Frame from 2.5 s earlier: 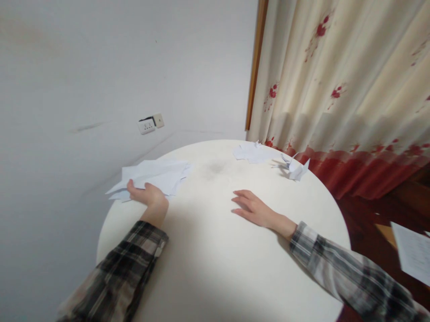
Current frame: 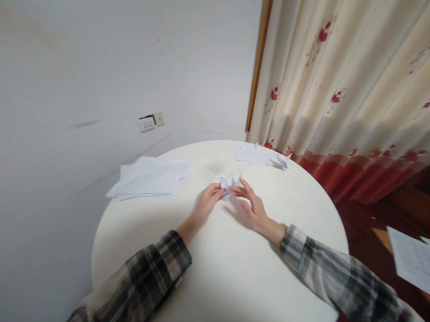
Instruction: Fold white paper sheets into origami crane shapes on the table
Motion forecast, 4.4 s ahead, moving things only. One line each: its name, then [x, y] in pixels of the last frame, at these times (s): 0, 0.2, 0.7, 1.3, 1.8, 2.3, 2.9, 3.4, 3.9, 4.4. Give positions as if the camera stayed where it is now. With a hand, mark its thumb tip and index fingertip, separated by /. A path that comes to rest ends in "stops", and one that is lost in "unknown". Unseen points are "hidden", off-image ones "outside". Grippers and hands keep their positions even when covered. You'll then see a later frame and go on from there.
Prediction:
white origami paper crane: [230, 184] [229, 186] [227, 189] [229, 192] [232, 201] [234, 201] [234, 195] [233, 199] [237, 206] [239, 208]
left hand: [226, 189]/[226, 188] [227, 190]/[226, 187] [219, 186]/[221, 186] [224, 190]/[225, 191] [229, 194]/[229, 196] [234, 198]/[233, 192] [231, 196]/[229, 196] [236, 200]/[232, 200] [219, 188]/[221, 183] [218, 188]/[221, 190]
right hand: [242, 202]/[239, 180] [242, 195]/[235, 187] [240, 193]/[241, 188] [234, 201]/[233, 188] [231, 205]/[231, 196] [239, 196]/[236, 195] [233, 202]/[234, 200] [237, 196]/[239, 201] [237, 201]/[236, 203] [237, 203]/[237, 204]

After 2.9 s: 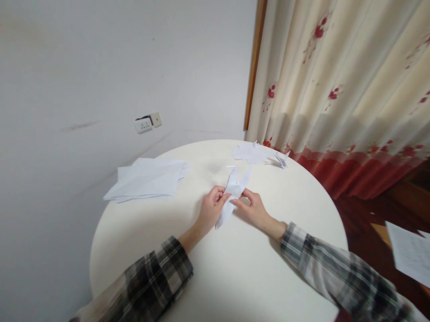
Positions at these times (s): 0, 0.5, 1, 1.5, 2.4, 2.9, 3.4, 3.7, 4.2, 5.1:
white origami paper crane: [232, 194] [232, 198] [236, 205] [238, 206] [235, 209] [234, 207] [232, 210] [214, 219] [215, 222] [214, 224]
left hand: [230, 195]/[228, 195] [234, 198]/[231, 199] [218, 188]/[219, 182] [217, 188]/[220, 189] [219, 193]/[221, 193] [226, 198]/[225, 193] [221, 193]/[222, 195] [222, 190]/[222, 196] [224, 191]/[223, 197] [222, 188]/[222, 199]

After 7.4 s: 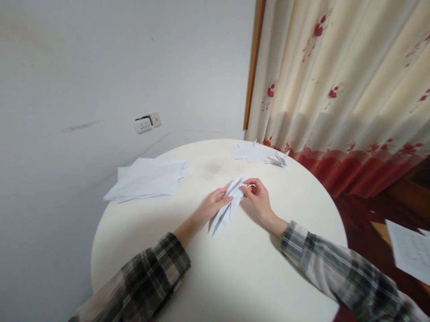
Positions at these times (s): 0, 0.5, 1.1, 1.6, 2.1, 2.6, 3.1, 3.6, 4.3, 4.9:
white origami paper crane: [227, 207] [226, 198] [226, 197] [225, 197] [229, 190] [230, 190] [230, 191] [234, 186] [238, 204] [235, 206]
left hand: [234, 198]/[232, 193] [228, 192]/[228, 189] [227, 191]/[224, 188] [226, 190]/[222, 187] [225, 195]/[225, 184] [226, 196]/[230, 187] [223, 192]/[227, 191] [224, 197]/[235, 195] [227, 196]/[231, 194] [231, 196]/[226, 197]
right hand: [242, 188]/[245, 184] [233, 198]/[232, 192] [231, 201]/[232, 199] [233, 202]/[233, 198] [236, 199]/[231, 192] [236, 199]/[231, 191] [237, 199]/[231, 192] [239, 191]/[236, 194] [246, 195]/[246, 196] [242, 197]/[241, 198]

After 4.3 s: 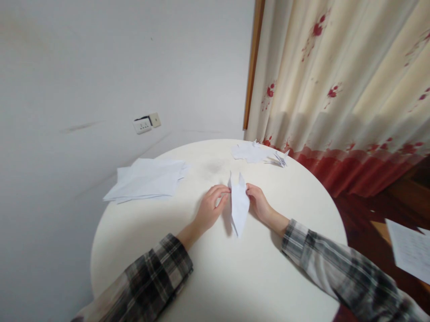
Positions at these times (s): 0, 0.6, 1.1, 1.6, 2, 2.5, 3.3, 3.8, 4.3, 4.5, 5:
white origami paper crane: [239, 203] [236, 206] [232, 205] [232, 198] [230, 197] [230, 196] [236, 199] [234, 205] [231, 206] [230, 209] [224, 209]
left hand: [227, 195]/[231, 193] [231, 195]/[226, 197] [227, 191]/[223, 194] [228, 198]/[231, 189] [228, 199]/[230, 188] [225, 195]/[228, 187] [227, 194]/[227, 186] [227, 201]/[228, 190] [222, 197]/[222, 194] stops
right hand: [246, 194]/[246, 196] [242, 196]/[241, 197] [242, 195]/[241, 197] [246, 193]/[245, 194] [244, 194]/[243, 196] [244, 195]/[242, 195] [247, 191]/[247, 195] [243, 196]/[242, 199] [242, 197]/[241, 198] [241, 191]/[238, 187] [236, 202]/[233, 195]

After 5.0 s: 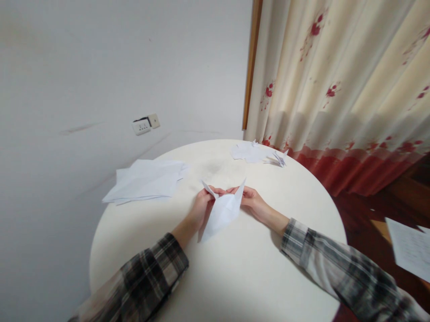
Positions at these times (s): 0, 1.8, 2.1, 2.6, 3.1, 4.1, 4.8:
white origami paper crane: [224, 209] [224, 188] [223, 182] [226, 178] [226, 179] [232, 188] [229, 194]
right hand: [236, 202]/[232, 195] [244, 189]/[245, 185] [246, 187]/[247, 184] [253, 183]/[254, 187] [255, 184]/[257, 188] [254, 185]/[253, 185] [253, 184]/[251, 184]

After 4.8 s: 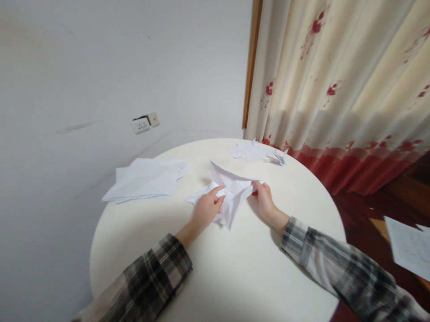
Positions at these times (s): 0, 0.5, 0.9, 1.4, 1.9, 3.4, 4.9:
white origami paper crane: [229, 192] [226, 192] [223, 193] [222, 196] [223, 196] [227, 209] [230, 214]
left hand: [225, 197]/[226, 189] [230, 205]/[222, 193] [229, 204]/[226, 192] [237, 215]/[232, 195] [236, 216]/[232, 196] [230, 203]/[232, 197] [227, 206]/[230, 193]
right hand: [252, 183]/[251, 183] [249, 185]/[248, 184] [255, 184]/[256, 179] [259, 183]/[261, 177] [232, 202]/[221, 196] [234, 199]/[232, 198] [235, 200]/[229, 200]

